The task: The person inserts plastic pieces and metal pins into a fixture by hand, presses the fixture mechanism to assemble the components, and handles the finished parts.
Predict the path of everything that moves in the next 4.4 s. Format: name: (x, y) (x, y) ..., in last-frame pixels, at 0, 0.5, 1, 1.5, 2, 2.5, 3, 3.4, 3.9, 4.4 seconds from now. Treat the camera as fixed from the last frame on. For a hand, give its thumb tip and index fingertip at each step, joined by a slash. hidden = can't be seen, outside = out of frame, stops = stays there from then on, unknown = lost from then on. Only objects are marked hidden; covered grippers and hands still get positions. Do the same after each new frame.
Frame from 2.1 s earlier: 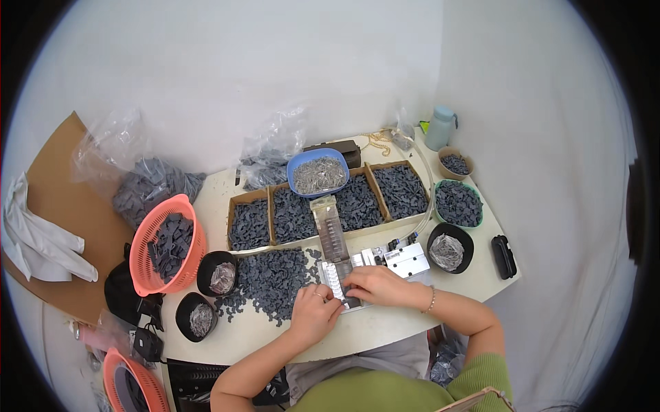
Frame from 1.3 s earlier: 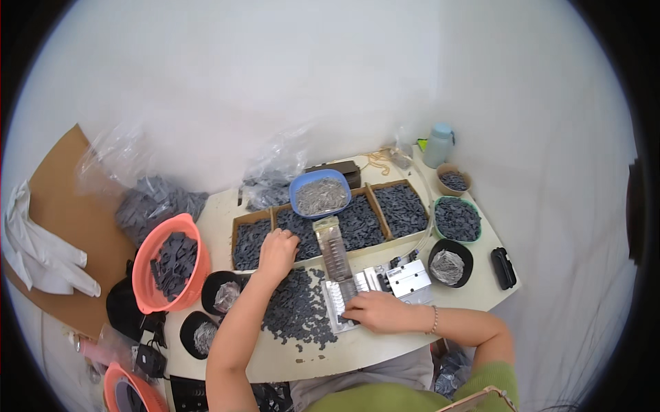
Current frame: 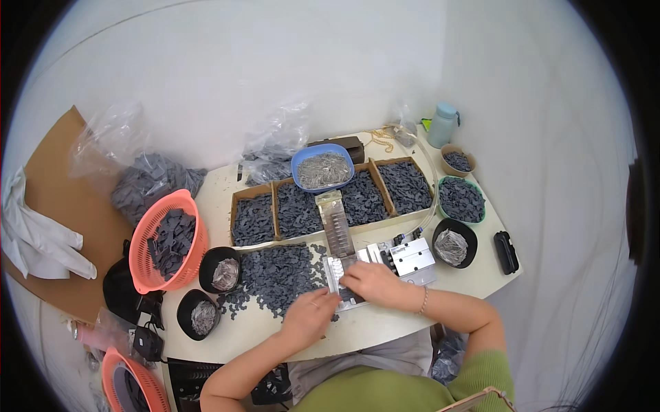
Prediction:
left hand: (326, 310)/(335, 296) (313, 290)/(313, 283) (300, 280)/(305, 275) (340, 286)/(341, 280) (340, 306)/(342, 291) (305, 281)/(302, 277) (337, 292)/(344, 278) (315, 275)/(323, 264) (307, 261)/(305, 260) (328, 269)/(329, 264)
right hand: (354, 287)/(348, 280) (357, 298)/(345, 287) (328, 285)/(326, 281) (348, 274)/(350, 270) (356, 289)/(345, 277) (312, 259)/(309, 255) (345, 256)/(337, 253) (350, 287)/(341, 277) (429, 208)/(424, 201) (455, 200)/(455, 198)

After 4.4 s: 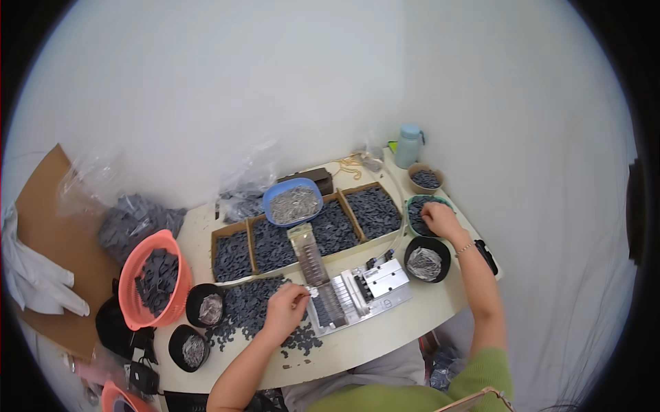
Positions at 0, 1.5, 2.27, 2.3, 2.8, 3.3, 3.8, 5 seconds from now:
left hand: (305, 298)/(306, 294) (182, 344)/(179, 345) (333, 331)/(333, 321) (334, 333)/(333, 322) (330, 343)/(327, 324) (208, 313)/(206, 308) (199, 312)/(196, 312) (328, 326)/(314, 302)
right hand: (424, 218)/(424, 215) (369, 277)/(359, 269) (424, 260)/(424, 256) (421, 260)/(422, 256) (344, 316)/(336, 312) (340, 301)/(324, 292) (306, 212)/(308, 210) (324, 273)/(321, 270)

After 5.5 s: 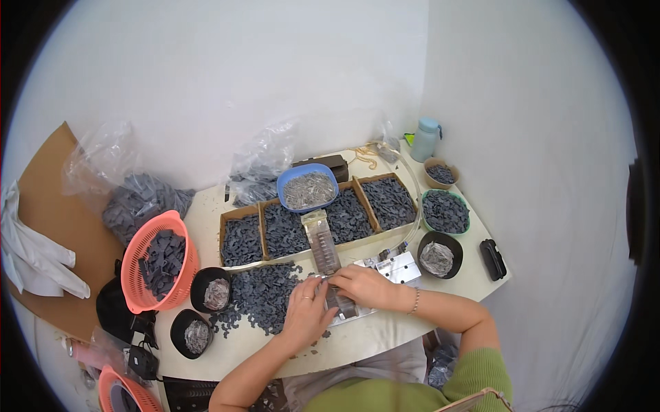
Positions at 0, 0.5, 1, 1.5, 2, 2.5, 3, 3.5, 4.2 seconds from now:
left hand: (334, 309)/(325, 284) (339, 318)/(330, 292) (351, 318)/(331, 290) (340, 311)/(331, 283) (342, 323)/(334, 296) (342, 325)/(338, 300) (346, 326)/(339, 299) (348, 326)/(339, 300) (346, 315)/(336, 290)
right hand: (340, 293)/(333, 283) (344, 289)/(343, 283) (351, 289)/(338, 278) (354, 292)/(338, 277) (360, 299)/(342, 286) (362, 301)/(347, 292) (362, 311)/(348, 295) (348, 295)/(350, 290) (338, 240)/(341, 237)

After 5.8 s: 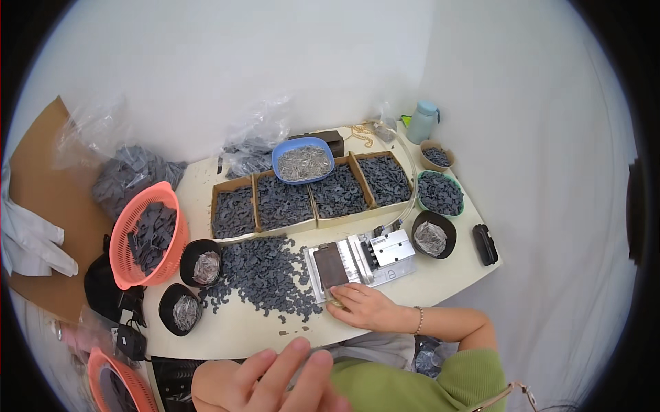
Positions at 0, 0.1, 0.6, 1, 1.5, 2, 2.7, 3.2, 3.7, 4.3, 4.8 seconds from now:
hinged metal fixture lid: (331, 269) (328, 270) (314, 220) stops
gray plastic link assembly: (320, 273) (320, 273) (320, 273) (319, 267) (151, 205) hidden hidden hidden hidden hidden hidden
left hand: (311, 376)/(331, 378) (314, 389)/(336, 391) (315, 299)/(315, 288) (324, 294)/(321, 290) (148, 204)/(145, 204) (242, 219)/(243, 209) (323, 301)/(330, 287) (317, 307)/(323, 299) (272, 219)/(273, 217) (309, 263)/(313, 257) (321, 309)/(327, 294)
right hand: (344, 315)/(330, 306) (344, 313)/(330, 306) (319, 210)/(319, 191) (368, 178)/(365, 170) (372, 194)/(373, 186) (378, 186)/(374, 183) (341, 277)/(336, 268) (336, 291)/(333, 286) (335, 295)/(331, 289) (333, 209)/(335, 205) (336, 288)/(329, 279)

